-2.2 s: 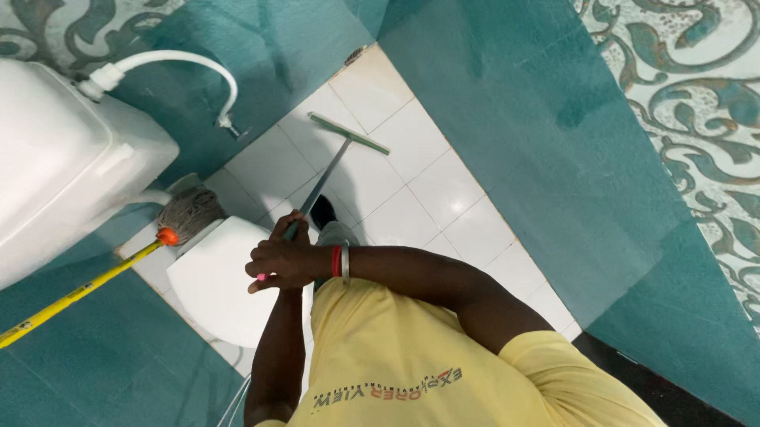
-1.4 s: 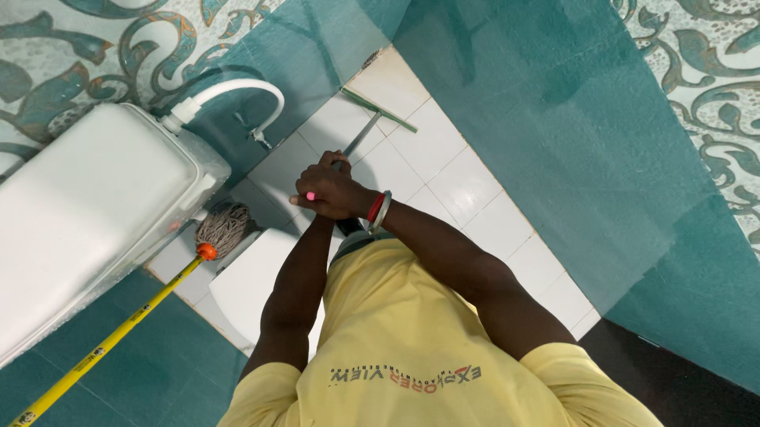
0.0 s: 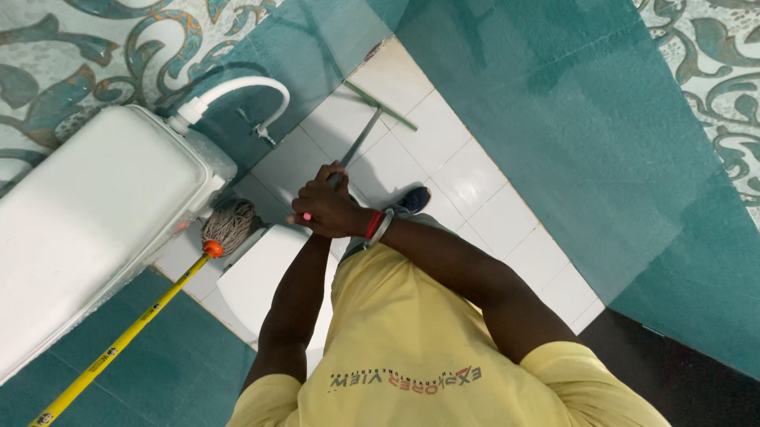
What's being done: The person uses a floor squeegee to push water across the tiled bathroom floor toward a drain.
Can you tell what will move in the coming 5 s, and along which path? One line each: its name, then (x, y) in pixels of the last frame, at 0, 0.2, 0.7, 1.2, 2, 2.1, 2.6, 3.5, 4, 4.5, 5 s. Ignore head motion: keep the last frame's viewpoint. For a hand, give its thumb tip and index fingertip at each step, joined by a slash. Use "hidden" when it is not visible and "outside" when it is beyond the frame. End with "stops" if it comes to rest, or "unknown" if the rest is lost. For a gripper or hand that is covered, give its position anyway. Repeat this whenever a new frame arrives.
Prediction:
green long-handled floor squeegee: (359, 140) (370, 130) (389, 128) (439, 167) (505, 151) (504, 143) (484, 113) (472, 71) (468, 78) stops
left hand: (347, 175)/(343, 170) (361, 165)/(358, 159) (380, 172)/(375, 165) (476, 246)/(464, 235) (552, 216)/(541, 209) (555, 201)/(545, 196) (516, 155)/(506, 159) (509, 117)/(498, 117) (512, 120)/(499, 127) (514, 127)/(502, 132) (527, 121)/(515, 128)
right hand: (288, 222)/(307, 219) (313, 209)/(329, 206) (339, 216)/(350, 212) (480, 271)/(486, 272) (601, 205)/(595, 229) (605, 191)/(601, 216) (529, 160)/(522, 177) (550, 94)/(535, 119) (547, 111)/(536, 133) (544, 124)/(539, 140) (553, 117)/(552, 135)

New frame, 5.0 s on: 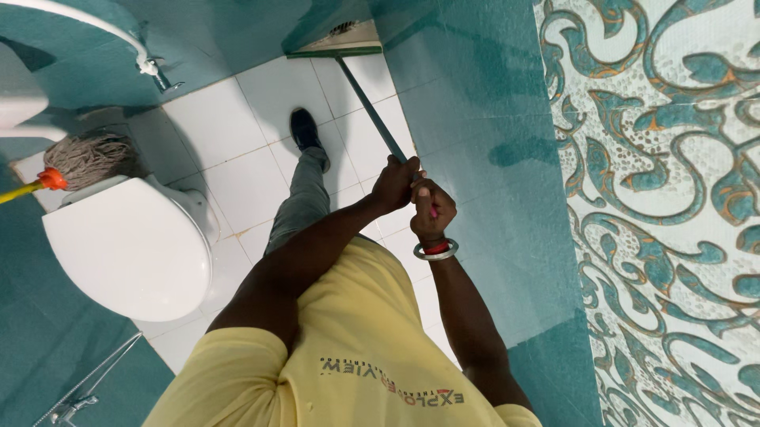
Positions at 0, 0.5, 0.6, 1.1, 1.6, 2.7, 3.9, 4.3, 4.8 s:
green long-handled floor squeegee: (369, 109) (373, 102) (374, 99) (374, 77) (366, 67) (314, 189) (362, 112) (373, 84) (372, 48)
left hand: (425, 175)/(413, 176) (435, 162)/(422, 162) (439, 157)/(427, 159) (451, 116)/(437, 123) (447, 104)/(434, 108) (340, 231)/(335, 223) (417, 177)/(399, 176) (450, 135)/(432, 137) (453, 79)/(450, 71)
right hand: (425, 186)/(421, 204) (436, 171)/(435, 191) (438, 167)/(440, 187) (442, 129)/(462, 144) (456, 101)/(453, 124) (303, 298)/(323, 292) (405, 215)/(414, 215) (464, 159)/(453, 160) (490, 82)/(475, 84)

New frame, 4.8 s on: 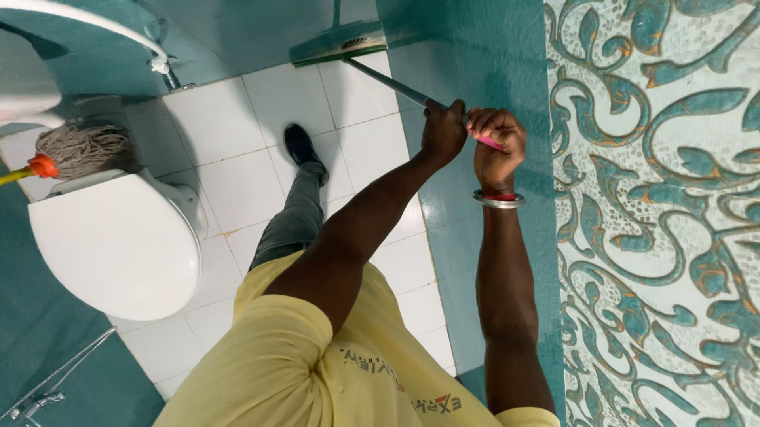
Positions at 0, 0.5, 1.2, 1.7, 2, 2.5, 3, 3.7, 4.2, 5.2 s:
green long-handled floor squeegee: (389, 82) (385, 72) (372, 114) (338, 195) (318, 216) (343, 169) (383, 128) (404, 71) (387, 63) (399, 212)
left hand: (460, 116)/(458, 108) (461, 100)/(457, 90) (428, 147)/(417, 139) (357, 242)/(349, 229) (313, 258)/(310, 237) (363, 202)/(354, 201) (415, 204)/(403, 196) (463, 130)/(457, 125) (449, 114)/(431, 111) (446, 253)/(424, 254)
right hand: (500, 134)/(485, 133) (494, 111)/(479, 110) (431, 182)/(423, 184) (317, 323)/(330, 317) (261, 350)/(278, 327) (332, 262)/(336, 264) (436, 239)/(434, 241) (514, 130)/(492, 131) (467, 116)/(452, 116) (460, 313)/(447, 307)

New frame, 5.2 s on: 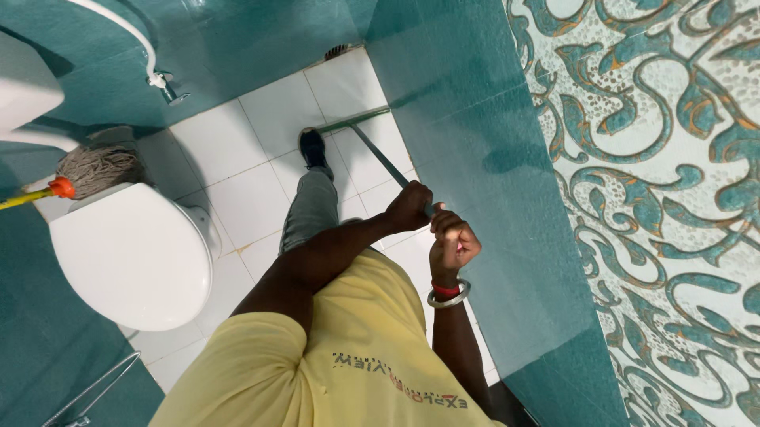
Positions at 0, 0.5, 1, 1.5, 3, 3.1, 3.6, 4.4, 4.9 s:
green long-handled floor squeegee: (382, 159) (375, 110) (354, 35) (329, 6) (375, 167) (382, 172) (391, 134) (353, 23) (334, 21)
left hand: (442, 205)/(421, 210) (446, 156)/(426, 160) (428, 86)/(411, 87) (388, 52)/(382, 59) (421, 200)/(413, 195) (428, 203)/(419, 198) (431, 165)/(419, 170) (398, 65)/(388, 75) (379, 58)/(372, 63)
right hand: (454, 234)/(444, 238) (461, 148)/(448, 176) (447, 34)/(434, 72) (415, 2)/(413, 39) (452, 243)/(450, 266) (462, 243)/(456, 265) (473, 177)/(465, 204) (424, 15)/(418, 54) (387, 18)/(396, 49)

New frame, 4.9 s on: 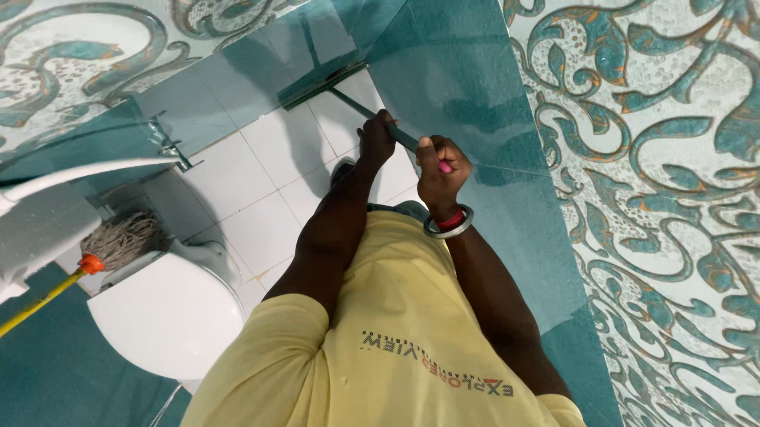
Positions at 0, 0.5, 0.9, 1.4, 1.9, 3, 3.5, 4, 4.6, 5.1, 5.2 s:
green long-handled floor squeegee: (360, 109) (370, 123) (394, 164) (428, 232) (413, 191) (383, 131) (380, 114) (385, 128) (424, 186) (437, 217) (436, 215)
left hand: (398, 120)/(391, 125) (408, 132)/(399, 138) (427, 175)/(410, 165) (457, 232)/(442, 224) (446, 194)/(437, 197) (429, 173)/(425, 168) (421, 138)/(409, 141) (421, 139)/(409, 147) (453, 198)/(439, 195) (459, 221)/(446, 217) (458, 218)/(444, 215)
right hand: (425, 141)/(434, 167) (439, 170)/(449, 191) (458, 239)/(471, 251) (508, 309)/(512, 315) (504, 239)/(500, 262) (491, 190)/(494, 215) (472, 161)/(475, 187) (473, 209)/(478, 214) (521, 298)/(521, 301) (513, 300)/(523, 313) (509, 294)/(521, 307)

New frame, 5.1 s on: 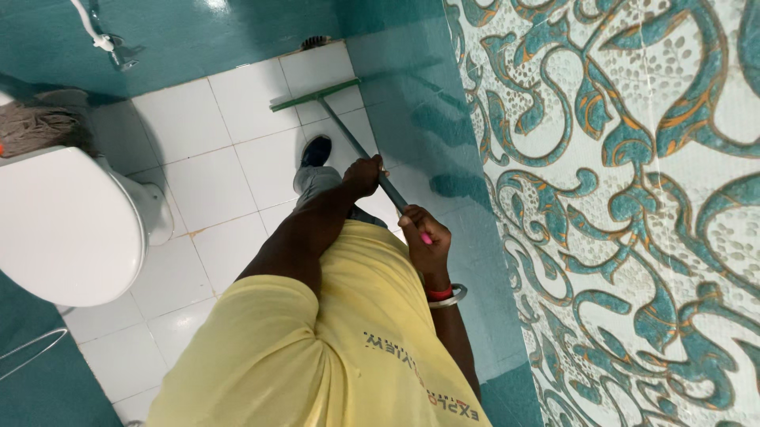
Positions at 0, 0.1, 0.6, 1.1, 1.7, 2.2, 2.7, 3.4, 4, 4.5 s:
green long-handled floor squeegee: (350, 138) (351, 138) (329, 80) (312, 24) (310, 14) (320, 57) (323, 79) (303, 20) (299, 7) (313, 29)
left hand: (390, 173)/(378, 169) (390, 172)/(377, 168) (379, 131)/(369, 128) (370, 81)/(363, 81) (364, 79)/(361, 74) (375, 115)/(366, 111) (373, 131)/(365, 129) (362, 77)/(354, 76) (364, 85)/(361, 79) (368, 100)/(365, 94)
right hand: (404, 218)/(415, 238) (402, 213)/(415, 233) (390, 133)/(401, 156) (384, 32)/(392, 59) (381, 23)/(388, 49) (386, 118)/(397, 135) (384, 129)/(388, 155) (367, 32)/(370, 60) (388, 22)/(387, 58) (395, 27)/(389, 62)

